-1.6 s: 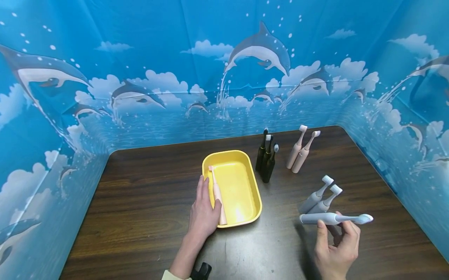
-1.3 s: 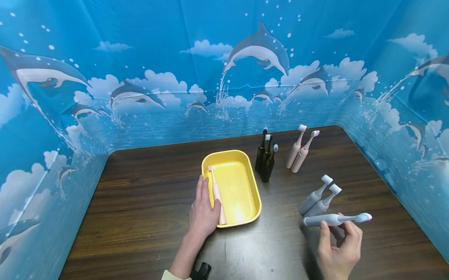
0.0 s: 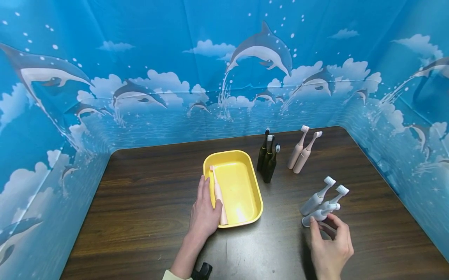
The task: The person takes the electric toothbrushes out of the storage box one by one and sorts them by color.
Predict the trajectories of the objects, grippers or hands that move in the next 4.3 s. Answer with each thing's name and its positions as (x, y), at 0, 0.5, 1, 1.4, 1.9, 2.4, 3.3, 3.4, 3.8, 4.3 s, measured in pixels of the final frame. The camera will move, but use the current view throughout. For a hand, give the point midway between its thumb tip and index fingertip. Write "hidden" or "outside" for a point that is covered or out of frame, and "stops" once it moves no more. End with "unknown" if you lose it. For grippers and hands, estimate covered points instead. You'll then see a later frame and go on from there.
pale pink electric toothbrush: (218, 194) (218, 194) (218, 194) (218, 194) (218, 194) (218, 194) (215, 192) (215, 190) (221, 181) (234, 173)
right hand: (316, 218) (316, 215) (315, 213) (319, 216) (274, 201) (220, 192) (210, 200) (210, 199) (216, 190) (228, 184)

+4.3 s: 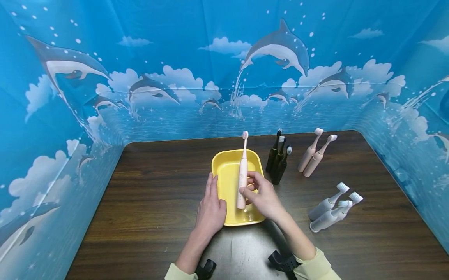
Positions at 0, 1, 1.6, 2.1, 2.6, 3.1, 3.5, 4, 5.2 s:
pale pink electric toothbrush: (243, 173) (270, 164) (290, 155) (306, 153) (330, 149) (355, 144) (377, 139) (374, 138) (326, 160)
right hand: (237, 183) (261, 176) (280, 170) (294, 167) (316, 162) (341, 154) (358, 150) (357, 146) (320, 165)

